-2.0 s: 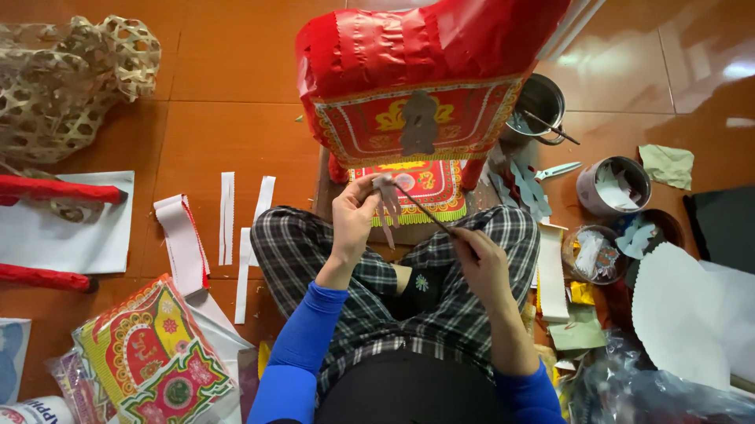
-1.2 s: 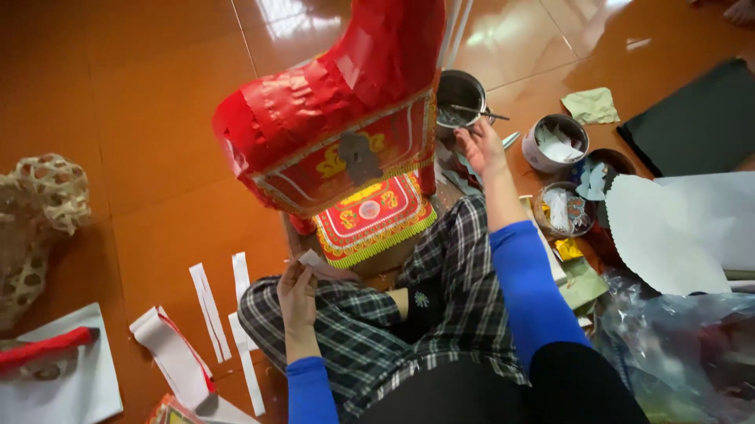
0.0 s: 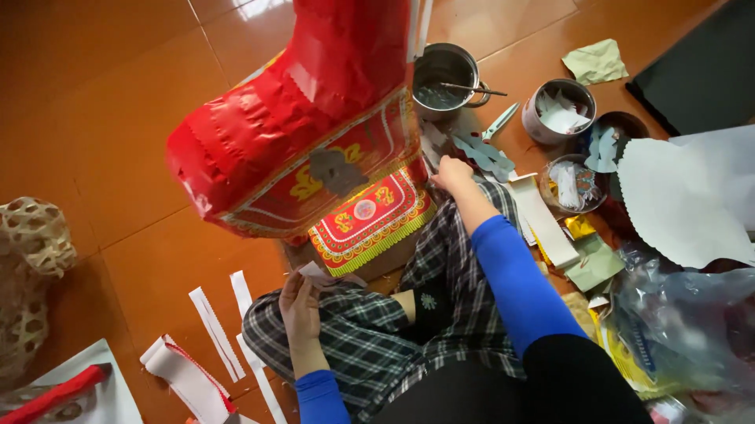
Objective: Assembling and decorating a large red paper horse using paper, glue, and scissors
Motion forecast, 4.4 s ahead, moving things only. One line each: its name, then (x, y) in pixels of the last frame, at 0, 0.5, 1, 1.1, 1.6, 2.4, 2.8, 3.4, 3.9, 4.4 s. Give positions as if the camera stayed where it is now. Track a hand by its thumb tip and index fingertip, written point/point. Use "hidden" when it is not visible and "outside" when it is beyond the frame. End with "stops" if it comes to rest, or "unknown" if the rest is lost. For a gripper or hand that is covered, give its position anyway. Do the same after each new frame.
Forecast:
large red paper horse: (307, 124) (307, 124) (307, 124) (307, 124) (318, 121) (363, 112) (379, 109) (386, 87) (394, 83) (396, 90)
thin dark glue brush: hidden (443, 118) (491, 100) stops
small fringed paper strip: (323, 277) (324, 279) (319, 280) (325, 281) (321, 282) (281, 299) (242, 290) hidden hidden hidden
left hand: (310, 281)/(302, 269) (306, 283)/(299, 272) (308, 283)/(299, 273) (311, 281)/(304, 269) (309, 281)/(302, 271) (266, 303)/(258, 295) (232, 287)/(224, 276) (321, 206)/(314, 192) (328, 215)/(309, 199) (365, 241)/(333, 190)
right hand: (432, 180)/(445, 171) (439, 146)/(439, 145) (452, 153)/(443, 155) (408, 202)/(401, 205) (284, 245)/(297, 221) (345, 248)/(337, 248) (383, 263)/(369, 268) (382, 262)/(377, 248) (391, 260)/(383, 242) (389, 266)/(376, 264)

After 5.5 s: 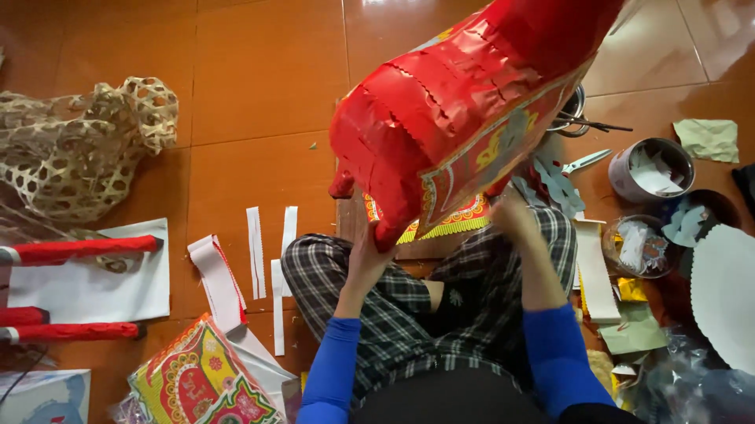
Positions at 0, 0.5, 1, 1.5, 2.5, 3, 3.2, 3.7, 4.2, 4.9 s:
large red paper horse: (466, 112) (452, 90) (419, 87) (407, 96) (480, 147) stops
translucent blue plastic bag: (696, 386) (696, 386) (696, 386) (696, 386) (696, 386) outside outside outside outside outside
left hand: (402, 249)/(382, 221) (358, 199)/(353, 185) (362, 190)/(354, 189) (342, 186)/(328, 184) (355, 203)/(353, 199) (360, 208)/(358, 205) (363, 209)/(361, 207) (367, 212)/(364, 210) (365, 212)/(362, 208) (369, 218)/(365, 212)
right hand: (487, 213)/(495, 207) (495, 157)/(501, 145) (487, 155)/(502, 132) (484, 190)/(503, 167) (615, 316)/(613, 331) (659, 389)/(674, 385) (646, 370)/(655, 355) (591, 336)/(615, 325) (621, 412)/(630, 415) outside

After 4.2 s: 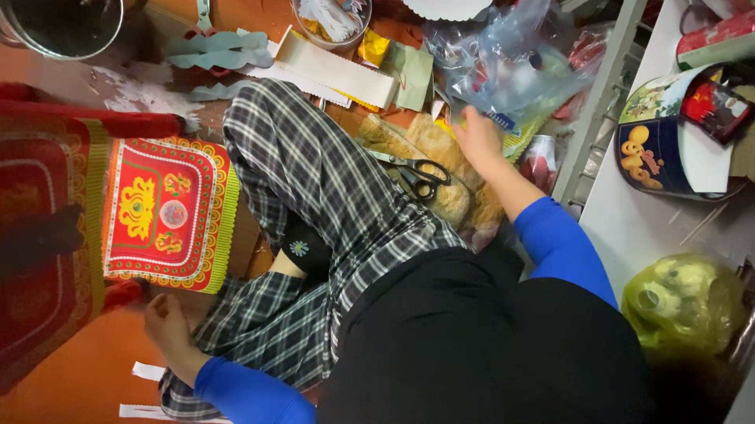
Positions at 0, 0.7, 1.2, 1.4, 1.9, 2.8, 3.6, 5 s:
translucent blue plastic bag: (510, 65) (515, 69) (508, 68) (508, 65) (495, 47) stops
left hand: (169, 295)/(165, 294) (177, 294)/(171, 294) (174, 295)/(167, 294) (173, 294)/(167, 294) (175, 290)/(169, 290) (187, 295)/(179, 295) (188, 292)/(178, 293) outside
right hand: (456, 126)/(461, 119) (492, 123)/(498, 110) (478, 128)/(481, 119) (481, 126)/(493, 113) (477, 134)/(478, 135) (470, 121)/(474, 123) (462, 119)/(465, 115) (230, 249)/(201, 250)

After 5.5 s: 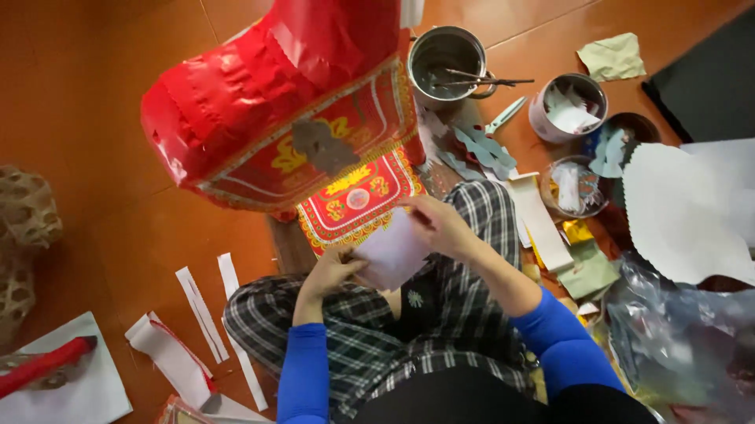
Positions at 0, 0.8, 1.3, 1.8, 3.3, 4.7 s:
thin dark glue brush: (486, 82) (470, 87) (438, 135) (471, 157) (358, 270) (352, 265)
ornate paper saddle cutout with white back: (392, 250) (357, 225) (353, 224) (354, 214) (350, 208) (347, 224)
left hand: (368, 270)/(367, 262) (345, 239)/(339, 224) (340, 240)/(335, 225) (348, 231)/(339, 220) (333, 220)/(334, 225) (334, 226)/(335, 232)
right hand: (411, 222)/(398, 204) (469, 100)/(463, 98) (448, 141)/(441, 130) (474, 191)/(464, 188) (392, 292)/(381, 279) (393, 280)/(372, 267)

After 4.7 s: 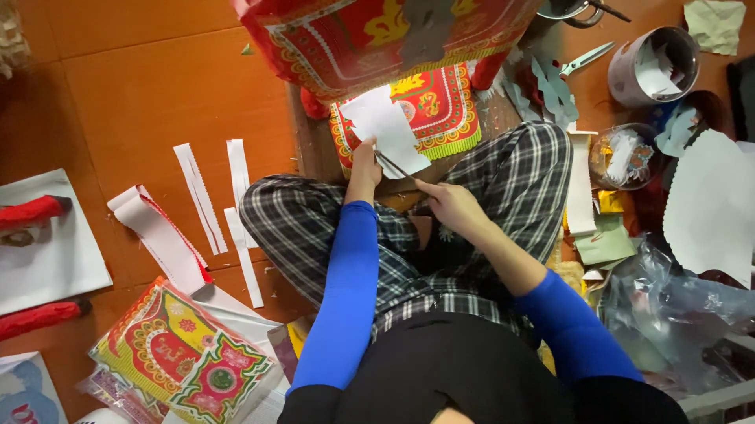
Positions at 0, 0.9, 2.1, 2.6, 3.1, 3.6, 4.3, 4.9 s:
thin dark glue brush: (401, 172) (408, 114) (462, 154) (577, 43) (594, 27) stops
ornate paper saddle cutout with white back: (385, 132) (384, 130) (379, 122) (385, 135) (408, 131) (407, 120) outside outside
left hand: (372, 130)/(369, 138) (375, 137)/(367, 140) (376, 134)/(370, 128) (371, 153)/(376, 139) (393, 154)/(391, 147) (369, 164)/(371, 159) outside outside
right hand: (432, 199)/(414, 180) (426, 138)/(417, 122) (480, 181)/(475, 167) (575, 57)/(575, 62) (449, 164)/(459, 130) (430, 134)/(430, 118) outside outside

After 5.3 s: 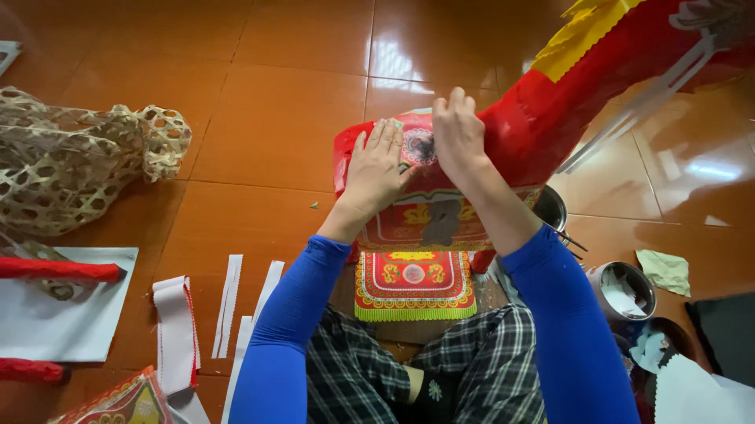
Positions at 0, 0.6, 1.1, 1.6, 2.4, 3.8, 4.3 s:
large red paper horse: (434, 177) (434, 177) (448, 178) (446, 175) (435, 171) (334, 177) (342, 149)
ornate paper saddle cutout with white back: (418, 147) (422, 148) (419, 146) (417, 144) (413, 141) (259, 164) hidden
left hand: (420, 168)/(399, 128) (419, 186)/(401, 129) (410, 197)/(398, 131) (400, 199)/(392, 133) (377, 291)/(377, 271) (385, 331)/(363, 308) (357, 296)/(335, 275)
right hand: (442, 114)/(440, 105) (393, 94)/(415, 127) (436, 181)/(450, 138) (468, 187)/(465, 155) (467, 280)/(469, 268) (420, 255)/(432, 209) (431, 242)/(442, 224)

